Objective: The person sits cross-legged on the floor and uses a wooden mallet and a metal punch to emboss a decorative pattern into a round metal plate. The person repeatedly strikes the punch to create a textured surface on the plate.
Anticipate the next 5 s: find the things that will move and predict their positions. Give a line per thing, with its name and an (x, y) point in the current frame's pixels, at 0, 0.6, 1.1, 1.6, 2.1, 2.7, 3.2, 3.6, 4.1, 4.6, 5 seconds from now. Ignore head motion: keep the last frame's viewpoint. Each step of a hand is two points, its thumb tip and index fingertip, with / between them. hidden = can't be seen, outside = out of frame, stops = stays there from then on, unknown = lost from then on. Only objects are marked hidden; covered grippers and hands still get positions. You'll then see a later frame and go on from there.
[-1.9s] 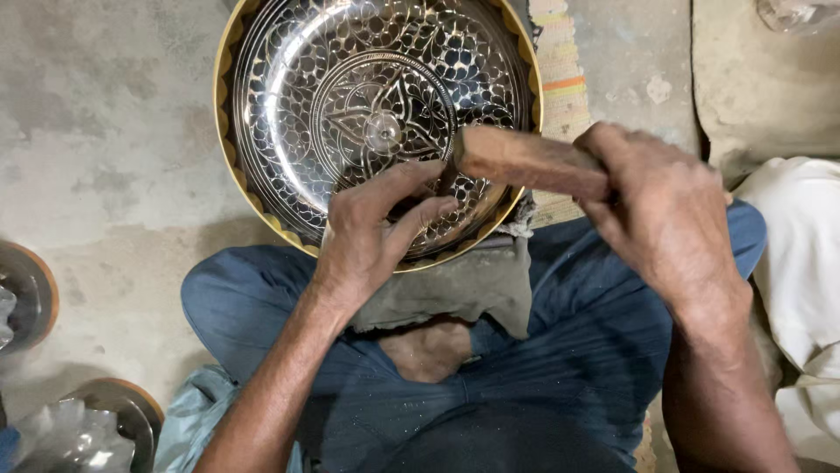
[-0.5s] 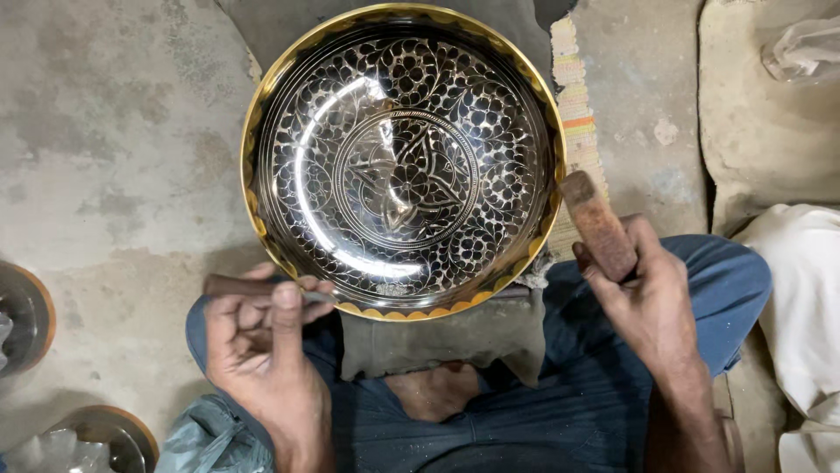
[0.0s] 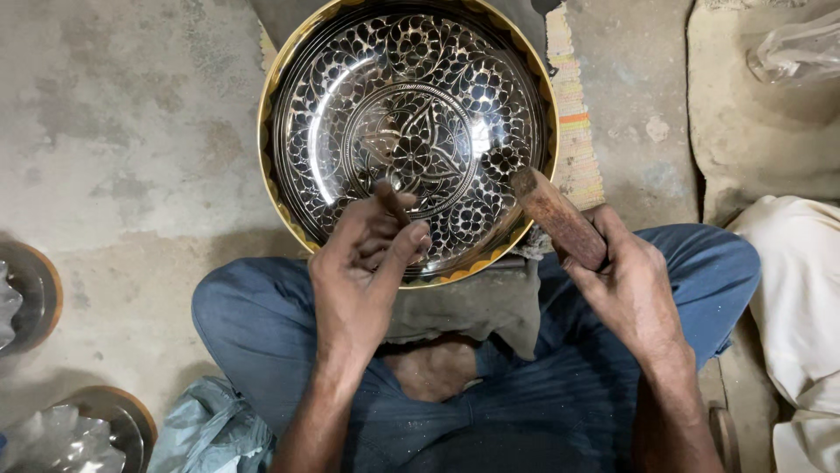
wooden block mallet: (574, 234) (553, 216) (562, 203) (563, 211) (577, 198) (561, 228) (572, 217) (563, 212) (684, 174) (588, 214) (695, 173)
small dark metal punch: (396, 209) (447, 199) (453, 204) (452, 207) (454, 206) (453, 211) stops
left hand: (416, 233)/(403, 205) (451, 229)/(445, 196) (457, 239)/(447, 197) (452, 237)/(447, 196) (451, 241)/(446, 200) (454, 239)/(449, 199) (456, 242)/(453, 202) stops
right hand: (569, 259)/(584, 232) (565, 248)/(566, 199) (566, 228)/(571, 190) (579, 235)/(584, 210) (573, 229)/(586, 206) (574, 264)/(583, 227) (586, 237)/(588, 214) (582, 252)/(588, 213) (617, 200)/(628, 199) (596, 227)/(602, 200) (619, 207)/(649, 194)

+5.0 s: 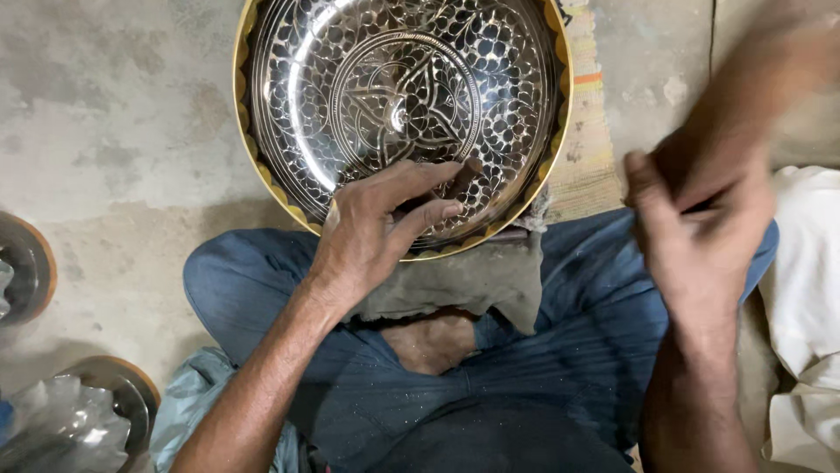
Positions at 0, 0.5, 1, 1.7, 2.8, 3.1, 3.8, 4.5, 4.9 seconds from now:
round engraved metal plate with gold rim: (404, 100) (404, 100) (404, 100) (404, 100) (425, 116) (413, 122) (400, 102) stops
wooden block mallet: (715, 138) (573, 200) (621, 168) (576, 193) (584, 6) (606, 11) (604, 125) (534, 122) (563, 56)
small dark metal punch: (461, 181) (459, 183) (457, 185) (455, 185) (341, 227) (355, 214) (430, 137) (421, 146) (419, 138)
left hand: (450, 216)/(452, 177) (449, 217)/(450, 178) (449, 218)/(452, 175) (448, 219)/(446, 179) (364, 238)/(352, 231) (377, 230)/(353, 208) (443, 164)/(426, 125) (429, 164)/(414, 127) (428, 163)/(412, 123)
right hand: (630, 176)/(664, 162) (596, 238)/(604, 195) (595, 214)/(637, 166) (593, 233)/(606, 197) (573, 69)/outside (559, 51)/(597, 2) (555, 153)/(598, 128) (556, 138)/(551, 82) (567, 107)/(588, 60)

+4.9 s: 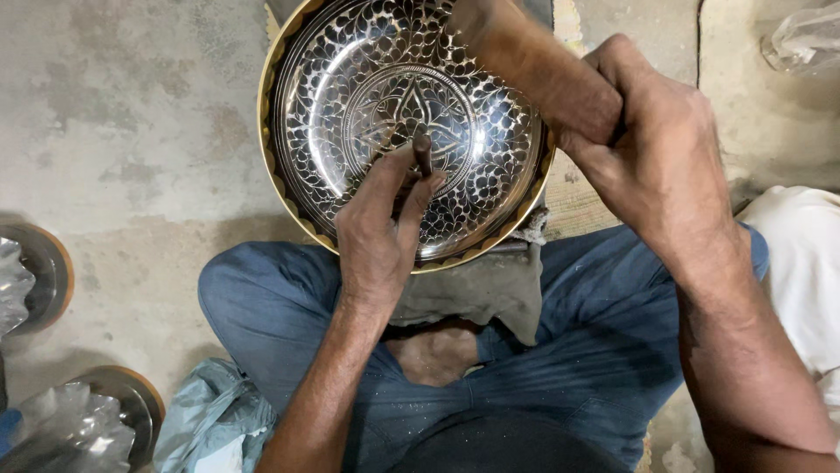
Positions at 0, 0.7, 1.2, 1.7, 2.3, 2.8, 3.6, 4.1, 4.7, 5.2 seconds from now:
wooden block mallet: (558, 85) (560, 69) (551, 89) (549, 91) (556, 125) (614, 76) (553, 128) (562, 143) (550, 173) (664, 129)
small dark metal punch: (424, 159) (423, 154) (426, 159) (427, 160) (426, 167) (425, 155) (428, 159) (434, 165) (446, 172) (448, 169)
left hand: (433, 182)/(418, 145) (434, 181)/(419, 147) (432, 182)/(419, 151) (427, 184)/(415, 151) (430, 182)/(418, 151) (430, 185)/(418, 148) (430, 185)/(418, 148) (437, 192)/(426, 153) (450, 201)/(448, 169) (449, 204)/(447, 167)
right hand: (563, 132)/(581, 90) (565, 114)/(591, 73) (573, 132)/(584, 108) (570, 129)/(587, 101) (579, 133)/(597, 98) (574, 137)/(603, 98) (584, 152)/(598, 129) (583, 175)/(598, 145) (569, 203)/(573, 159) (593, 169)/(611, 151)

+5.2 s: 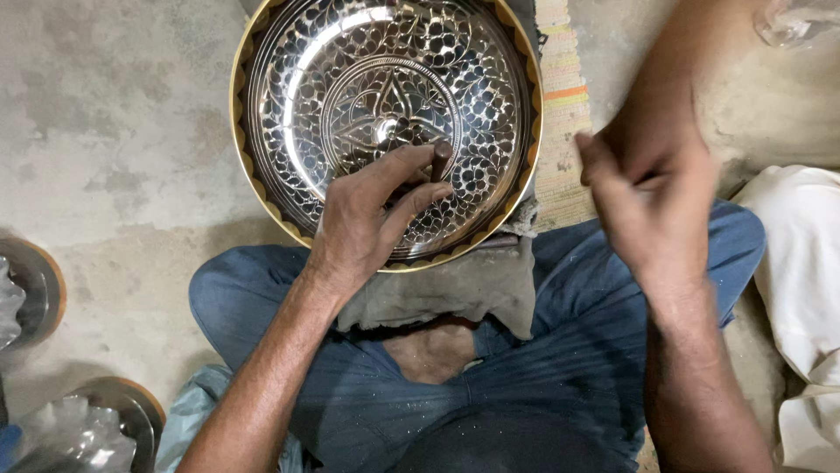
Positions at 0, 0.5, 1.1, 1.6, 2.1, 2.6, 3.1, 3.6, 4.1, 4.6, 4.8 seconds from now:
wooden block mallet: (656, 112) (591, 134) (630, 113) (605, 128) (590, 135) (610, 125) (557, 151) (542, 158) (538, 164) (564, 136) (562, 136)
small dark metal punch: (438, 163) (438, 162) (440, 163) (442, 163) (445, 163) (444, 163) (441, 175) (429, 174) (427, 176) (430, 168) (430, 169)
right hand: (585, 157)/(603, 137) (580, 157)/(609, 132) (572, 150)/(606, 121) (568, 163)/(600, 127) (567, 169)/(599, 137) (566, 167)/(604, 117) (564, 174)/(577, 132) (557, 151)/(576, 127) (570, 157)/(581, 144) (558, 176)/(593, 152) (562, 173)/(589, 149)

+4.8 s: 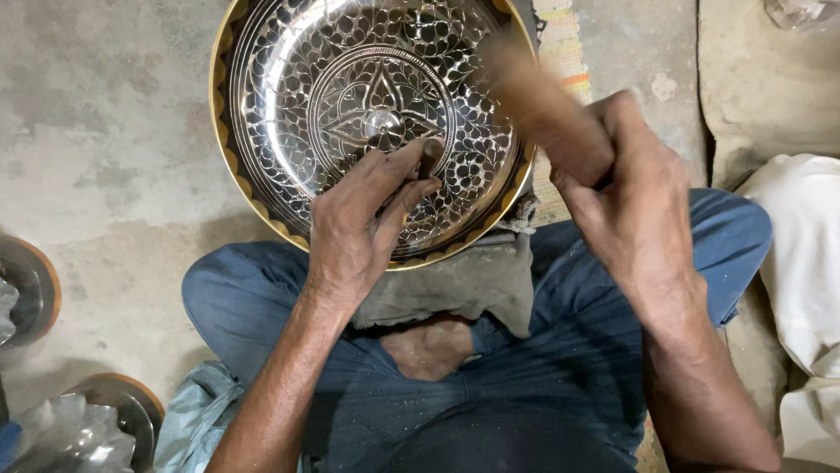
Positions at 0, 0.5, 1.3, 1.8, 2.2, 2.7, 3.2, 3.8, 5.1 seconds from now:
wooden block mallet: (562, 126) (534, 161) (530, 174) (545, 173) (523, 218) (547, 164) (529, 136) (529, 257) (516, 116)
small dark metal punch: (427, 162) (424, 173) (423, 181) (399, 184) (303, 261) (400, 156) (393, 156) (392, 152) (403, 156)
left hand: (427, 192)/(421, 145) (427, 194)/(421, 148) (428, 197)/(425, 151) (404, 198)/(397, 173) (333, 264)/(317, 261) (420, 174)/(394, 147) stops
right hand: (562, 164)/(590, 140) (559, 181)/(586, 151) (562, 204)/(581, 160) (557, 194)/(580, 166) (520, 237)/(542, 205) (556, 213)/(578, 149) (552, 166)/(553, 106) (538, 276)/(482, 189) (541, 130)/(530, 76)

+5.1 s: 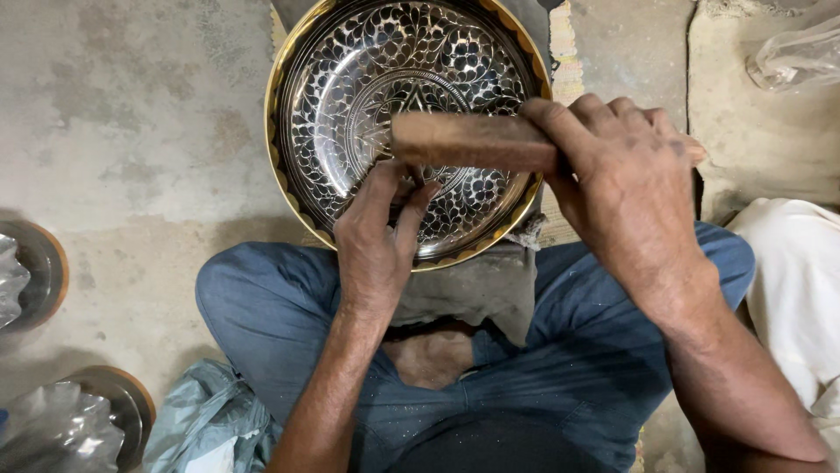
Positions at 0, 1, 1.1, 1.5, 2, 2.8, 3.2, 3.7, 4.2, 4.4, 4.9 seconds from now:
wooden block mallet: (525, 145) (609, 85) (561, 103) (544, 144) (534, 142) (530, 143) (533, 138) (526, 168) (530, 129) (529, 167) (527, 142)
small dark metal punch: (416, 175) (415, 171) (413, 172) (415, 181) (414, 172) (415, 170) (415, 171) (413, 180) (406, 178) (403, 196) (407, 176)
right hand: (547, 160)/(541, 110) (551, 122)/(590, 73) (551, 131)/(573, 103) (565, 151)/(576, 116) (556, 144)/(571, 118) (554, 174)/(572, 148) (558, 174)/(569, 147) (550, 192)/(562, 153) (545, 164)/(564, 121) (545, 163)/(556, 141) (546, 163)/(562, 126)

